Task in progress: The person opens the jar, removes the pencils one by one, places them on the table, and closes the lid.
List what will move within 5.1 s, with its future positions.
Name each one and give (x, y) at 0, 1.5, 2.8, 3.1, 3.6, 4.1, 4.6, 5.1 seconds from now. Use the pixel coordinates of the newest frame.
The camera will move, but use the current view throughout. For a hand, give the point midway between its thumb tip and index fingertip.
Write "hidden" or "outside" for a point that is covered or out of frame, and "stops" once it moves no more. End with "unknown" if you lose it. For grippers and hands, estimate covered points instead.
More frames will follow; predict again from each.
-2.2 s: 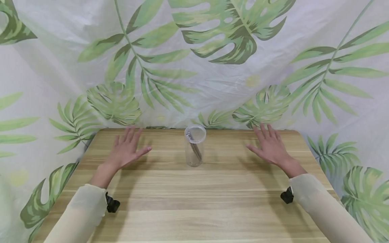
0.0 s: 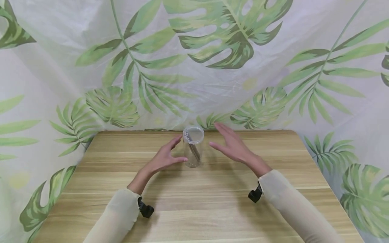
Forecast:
right hand: (205, 132) (190, 135) (190, 132) (192, 133) (193, 135) (192, 133) stops

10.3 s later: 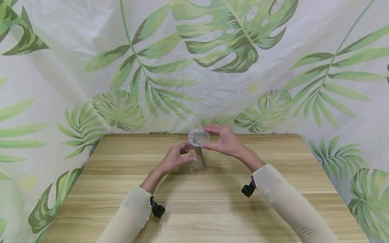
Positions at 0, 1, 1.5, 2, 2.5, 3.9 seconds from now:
clear round plastic lid: (199, 138) (200, 137) (199, 137) (200, 137) (200, 137) (210, 133)
right hand: (195, 138) (195, 137) (195, 136) (194, 138) (192, 138) (202, 133)

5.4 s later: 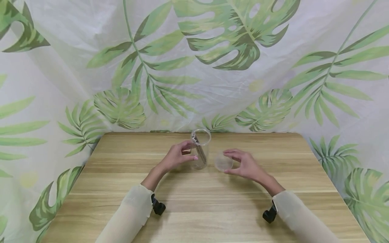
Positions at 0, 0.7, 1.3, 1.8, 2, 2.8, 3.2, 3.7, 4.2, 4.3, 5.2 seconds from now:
clear round plastic lid: (223, 162) (215, 176) (213, 178) stops
right hand: (216, 163) (209, 175) (206, 178) (206, 177) (207, 173) (213, 157) (214, 147) (210, 138) (204, 131) (203, 130) (193, 132)

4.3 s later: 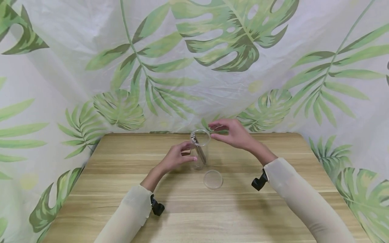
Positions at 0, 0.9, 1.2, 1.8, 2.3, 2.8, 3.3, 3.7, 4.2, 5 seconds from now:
teal pencil with white eraser: hidden hidden hidden hidden hidden hidden hidden (200, 148) (202, 144) (205, 137)
right hand: (202, 131) (192, 133) (191, 135) (189, 137) (188, 138) (187, 138) (187, 137) (188, 135) (192, 130) (197, 121)

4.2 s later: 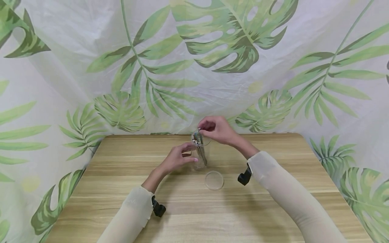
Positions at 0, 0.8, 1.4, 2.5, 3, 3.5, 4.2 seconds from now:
teal pencil with white eraser: (202, 145) (206, 138) (208, 132) (223, 116) (236, 126) (244, 140) (242, 161)
right hand: (192, 131) (198, 122) (203, 115) (227, 93) (232, 100) (234, 116) (230, 138)

